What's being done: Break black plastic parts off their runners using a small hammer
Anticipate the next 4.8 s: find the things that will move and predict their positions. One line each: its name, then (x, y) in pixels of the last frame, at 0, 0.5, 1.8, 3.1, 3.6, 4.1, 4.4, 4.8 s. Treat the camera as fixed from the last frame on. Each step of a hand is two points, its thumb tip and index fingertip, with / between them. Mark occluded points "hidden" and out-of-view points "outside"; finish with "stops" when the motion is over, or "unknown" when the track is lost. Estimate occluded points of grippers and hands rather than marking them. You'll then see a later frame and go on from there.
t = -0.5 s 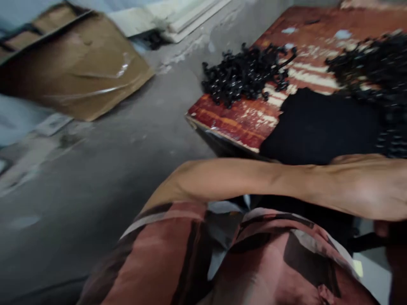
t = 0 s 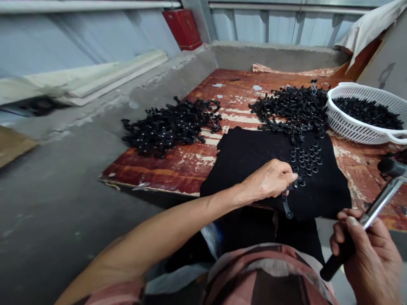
small hammer with yellow and black tips: (372, 213) (366, 214) (327, 193) (334, 198) (334, 199) (366, 203) (322, 181) (346, 190)
small bunch of black plastic runners with ring parts: (286, 202) (287, 203) (288, 203) (287, 203) (286, 202) (307, 210) (306, 220) (288, 176)
left hand: (296, 176)/(290, 187) (297, 177)/(292, 188) (297, 180)/(289, 189) (296, 183)/(291, 191) (296, 183)/(292, 192) (302, 201)/(297, 211) (305, 214)/(296, 226) (290, 167)/(280, 175)
right hand: (347, 218)/(350, 215) (343, 220)/(344, 217) (347, 239)/(340, 207) (361, 255)/(353, 224) (355, 256)/(350, 225) (351, 226)/(348, 212) (318, 199)/(317, 189) (339, 205)/(336, 201)

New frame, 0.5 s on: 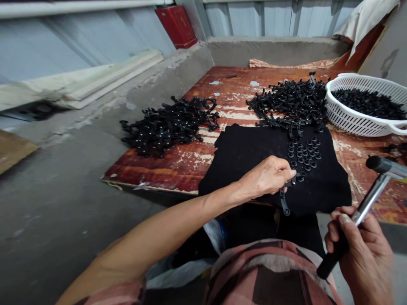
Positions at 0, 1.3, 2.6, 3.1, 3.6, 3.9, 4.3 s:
small hammer with yellow and black tips: (365, 208) (325, 188) (332, 192) (332, 194) (365, 196) (319, 176) (344, 184)
small bunch of black plastic runners with ring parts: (284, 199) (285, 199) (284, 199) (283, 198) (304, 205) (303, 215) (284, 172)
left hand: (294, 173)/(289, 183) (294, 175)/(286, 185) (293, 178)/(288, 186) (293, 178)/(289, 188) (299, 197)/(294, 206) (302, 210)/(293, 222) (287, 163)/(277, 171)
right hand: (340, 215)/(343, 212) (345, 234)/(337, 201) (359, 249)/(351, 219) (354, 251)/(348, 219) (349, 220)/(346, 206) (314, 194)/(314, 184) (336, 199)/(334, 195)

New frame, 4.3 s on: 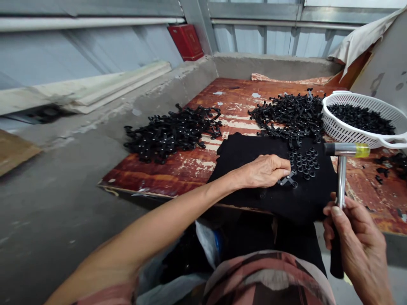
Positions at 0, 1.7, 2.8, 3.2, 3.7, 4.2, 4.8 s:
small hammer with yellow and black tips: (341, 193) (334, 192) (343, 182) (336, 180) (334, 181) (334, 187) (333, 192)
small bunch of black plastic runners with ring parts: (285, 180) (286, 177) (284, 178) (284, 179) (285, 180) (270, 171) (268, 176)
left hand: (287, 172)/(278, 179) (286, 169)/(286, 174) (282, 173)/(285, 176) (282, 175)/(283, 178) (281, 175)/(284, 177) (266, 151)/(262, 149) (267, 159)/(264, 162)
right hand: (334, 208)/(332, 204) (338, 222)/(340, 193) (343, 219)/(344, 189) (343, 224)/(344, 194) (338, 219)/(335, 191) unknown

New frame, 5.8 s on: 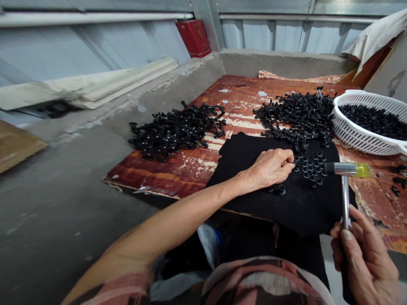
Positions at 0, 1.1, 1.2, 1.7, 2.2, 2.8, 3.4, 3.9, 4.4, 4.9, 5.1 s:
small hammer with yellow and black tips: (346, 207) (334, 195) (335, 187) (322, 181) (340, 179) (334, 186) (334, 178) (321, 179) (341, 185) (348, 193) (347, 192)
small bunch of black plastic runners with ring parts: (279, 186) (283, 188) (284, 188) (284, 188) (284, 189) (285, 189) (290, 192) (291, 192) (287, 186) stops
right hand: (342, 236)/(347, 210) (342, 231)/(343, 200) (343, 230)/(344, 196) (345, 223)/(342, 191) (345, 223)/(347, 191) (341, 221)/(343, 191) (348, 222)/(344, 189) (343, 219)/(335, 186) (346, 215)/(345, 188) (348, 219)/(353, 193) (348, 218)/(353, 192)

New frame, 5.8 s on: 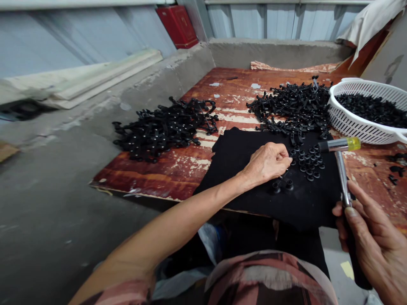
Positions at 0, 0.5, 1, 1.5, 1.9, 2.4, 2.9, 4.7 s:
small hammer with yellow and black tips: (344, 184) (334, 181) (325, 172) (342, 170) (320, 175) (352, 180) (345, 185) hidden
left hand: (288, 161)/(285, 166) (287, 160)/(286, 165) (287, 161)/(286, 163) (286, 161)/(286, 165) (286, 162)/(286, 165) (279, 172)/(284, 170) (272, 159)/(269, 163) (288, 157)/(285, 161)
right hand: (346, 212)/(351, 183) (341, 211)/(339, 183) (340, 209)/(332, 177) (345, 210)/(345, 178) (341, 213)/(331, 182) (351, 217)/(357, 187) (348, 214)/(350, 189) unknown

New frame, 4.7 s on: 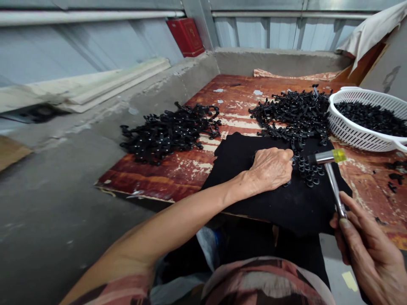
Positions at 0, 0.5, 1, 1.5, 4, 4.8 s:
small hammer with yellow and black tips: hidden (321, 174) (343, 167) (338, 168) hidden hidden
left hand: (288, 163)/(285, 167) (288, 163)/(287, 168) (287, 163)/(287, 169) (287, 163)/(286, 169) (234, 140)/(234, 141) (245, 145)/(248, 147)

